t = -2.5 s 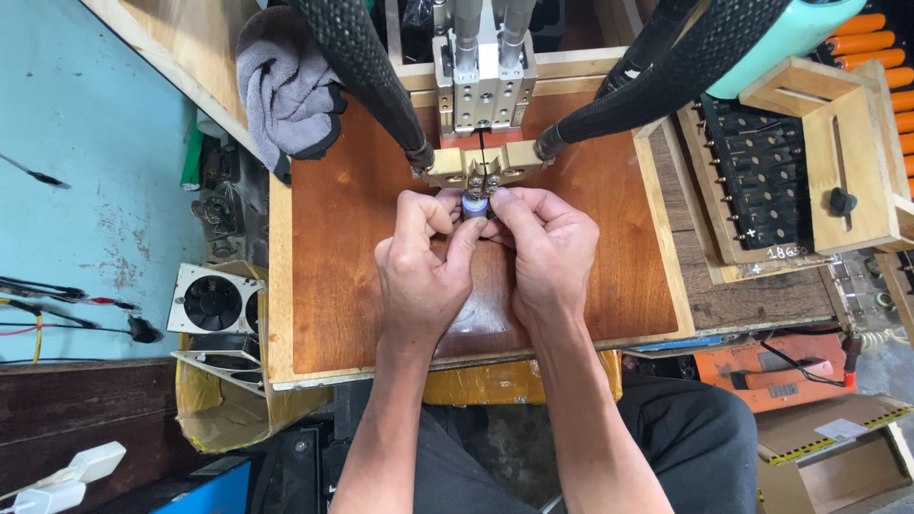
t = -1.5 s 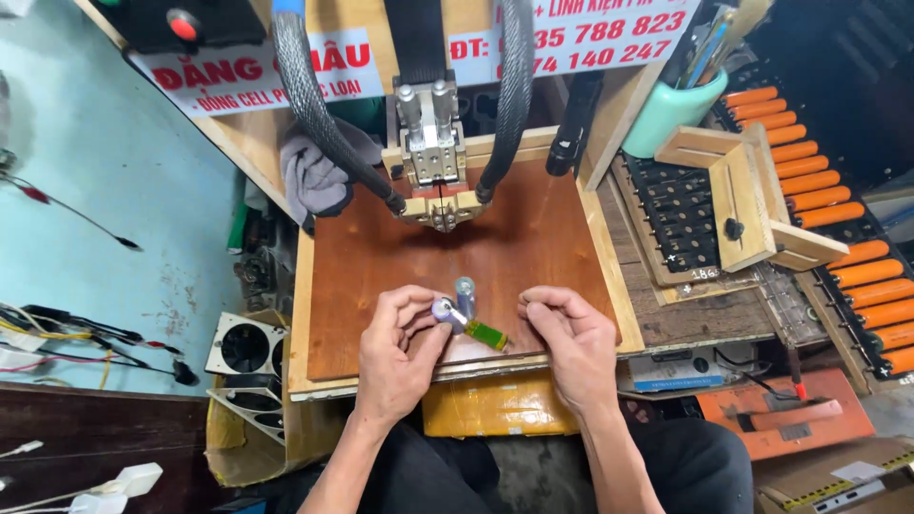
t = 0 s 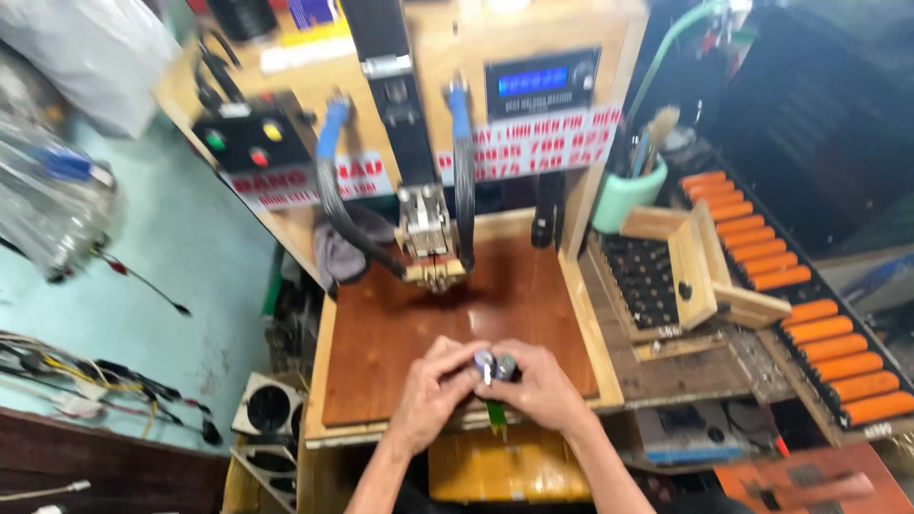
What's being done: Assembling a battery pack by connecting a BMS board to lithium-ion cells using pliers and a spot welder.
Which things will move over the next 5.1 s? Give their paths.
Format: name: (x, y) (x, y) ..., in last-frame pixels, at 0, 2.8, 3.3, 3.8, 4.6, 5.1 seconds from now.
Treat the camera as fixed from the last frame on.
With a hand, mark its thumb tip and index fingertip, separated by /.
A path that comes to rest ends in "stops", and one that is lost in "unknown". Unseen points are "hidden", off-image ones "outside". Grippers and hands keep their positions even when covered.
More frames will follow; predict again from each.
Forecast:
purple two-cell battery pack with BMS board: (494, 374) hidden hidden outside outside outside
left hand: (480, 372)/(487, 344) outside unknown

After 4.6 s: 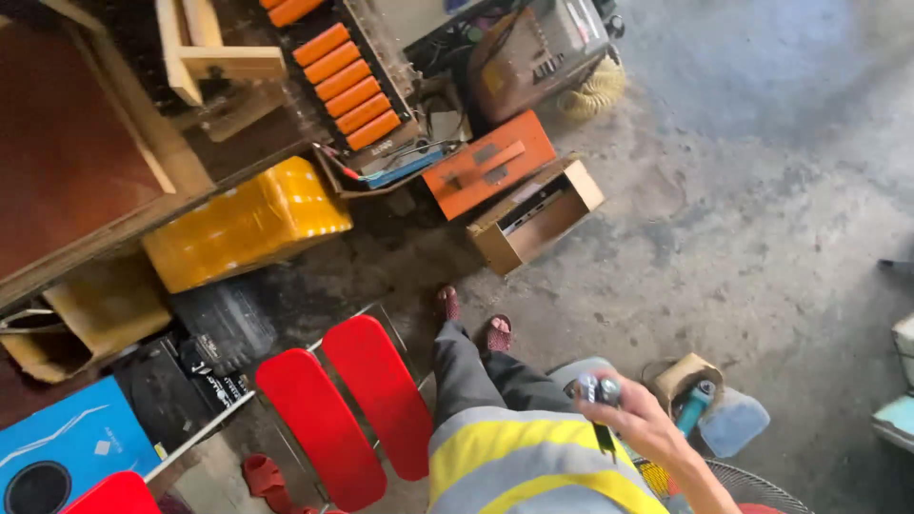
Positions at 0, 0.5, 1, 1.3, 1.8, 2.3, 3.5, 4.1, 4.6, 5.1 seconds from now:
purple two-cell battery pack with BMS board: (598, 395) (611, 377) (701, 313) (827, 206) outside outside outside outside outside hidden
right hand: (578, 402)/(578, 400) (596, 382)/(590, 367) (700, 306)/(692, 297) (872, 189)/(857, 182) outside outside outside outside outside outside

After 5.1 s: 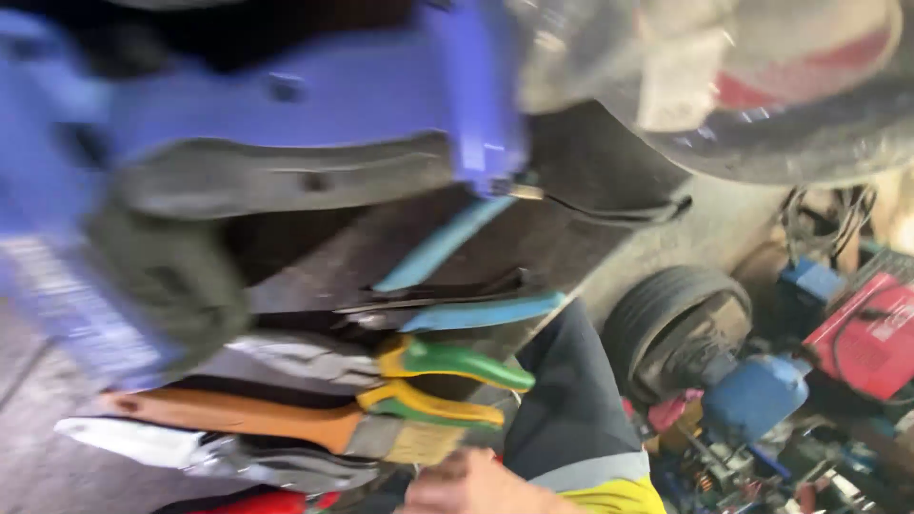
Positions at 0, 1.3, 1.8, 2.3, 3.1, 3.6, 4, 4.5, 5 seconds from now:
left hand: (497, 495)/(479, 483) outside outside outside outside outside outside outside outside
right hand: (410, 506)/(436, 510) (491, 165)/(516, 155) (521, 225)/(514, 210) outside outside outside outside outside outside

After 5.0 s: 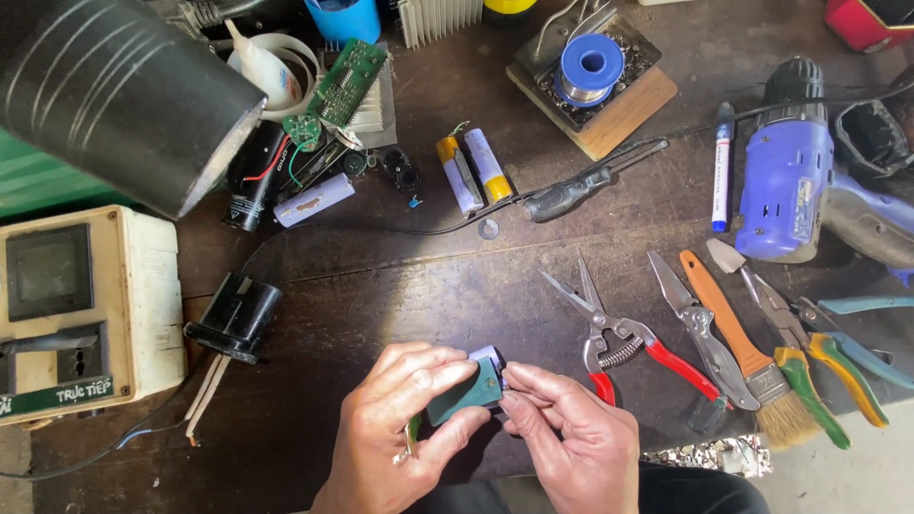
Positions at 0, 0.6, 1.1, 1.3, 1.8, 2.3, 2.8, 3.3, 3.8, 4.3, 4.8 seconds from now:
purple two-cell battery pack with BMS board: (470, 381) (472, 387) (472, 386) (474, 385) (476, 383) (478, 382) (478, 380) (474, 382) (461, 392) (462, 394) (458, 402)
left hand: (489, 411)/(473, 371) (485, 418)/(478, 387) (486, 409)/(477, 390) (490, 408)/(484, 390) (494, 403)/(488, 387) (501, 399)/(489, 388) (501, 396)/(490, 388) (500, 402)/(485, 394) (452, 439)/(435, 421) (447, 437)/(441, 408) (439, 425)/(430, 419)
right hand: (506, 402)/(513, 369) (501, 409)/(505, 363) (500, 399)/(500, 368) (503, 399)/(503, 375) (506, 401)/(506, 379) (509, 400)/(507, 379) (511, 396)/(508, 376) (506, 399)/(508, 374) (508, 393)/(490, 361) (486, 402)/(479, 374) (464, 428)/(459, 369)

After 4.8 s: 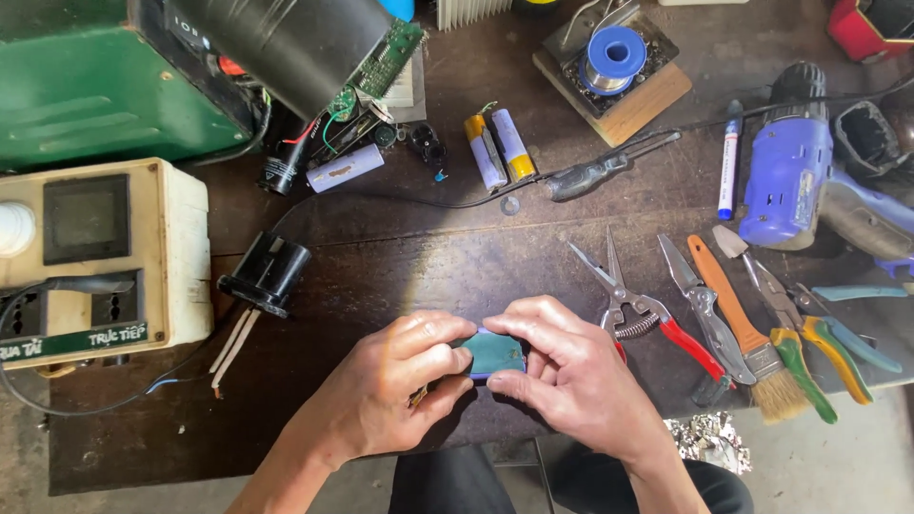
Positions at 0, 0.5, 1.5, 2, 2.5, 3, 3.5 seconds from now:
purple two-cell battery pack with BMS board: (487, 356) (488, 352) (482, 378) (490, 399) (506, 425) (464, 387) (439, 392)
dark green insulating sheet: (490, 353) (491, 350) (469, 375) (468, 379) (467, 382) (466, 385) (442, 389)
left hand: (469, 376)/(461, 368) (465, 362)/(460, 363) (464, 389)/(478, 362) (479, 415)/(472, 360) (505, 435)/(493, 385) (465, 401)/(465, 353) (445, 409)/(445, 362)
right hand: (488, 383)/(485, 329) (487, 379)/(492, 330) (474, 398)/(491, 345) (507, 475)/(505, 361) (489, 444)/(513, 385) (459, 403)/(475, 358) (437, 413)/(457, 366)

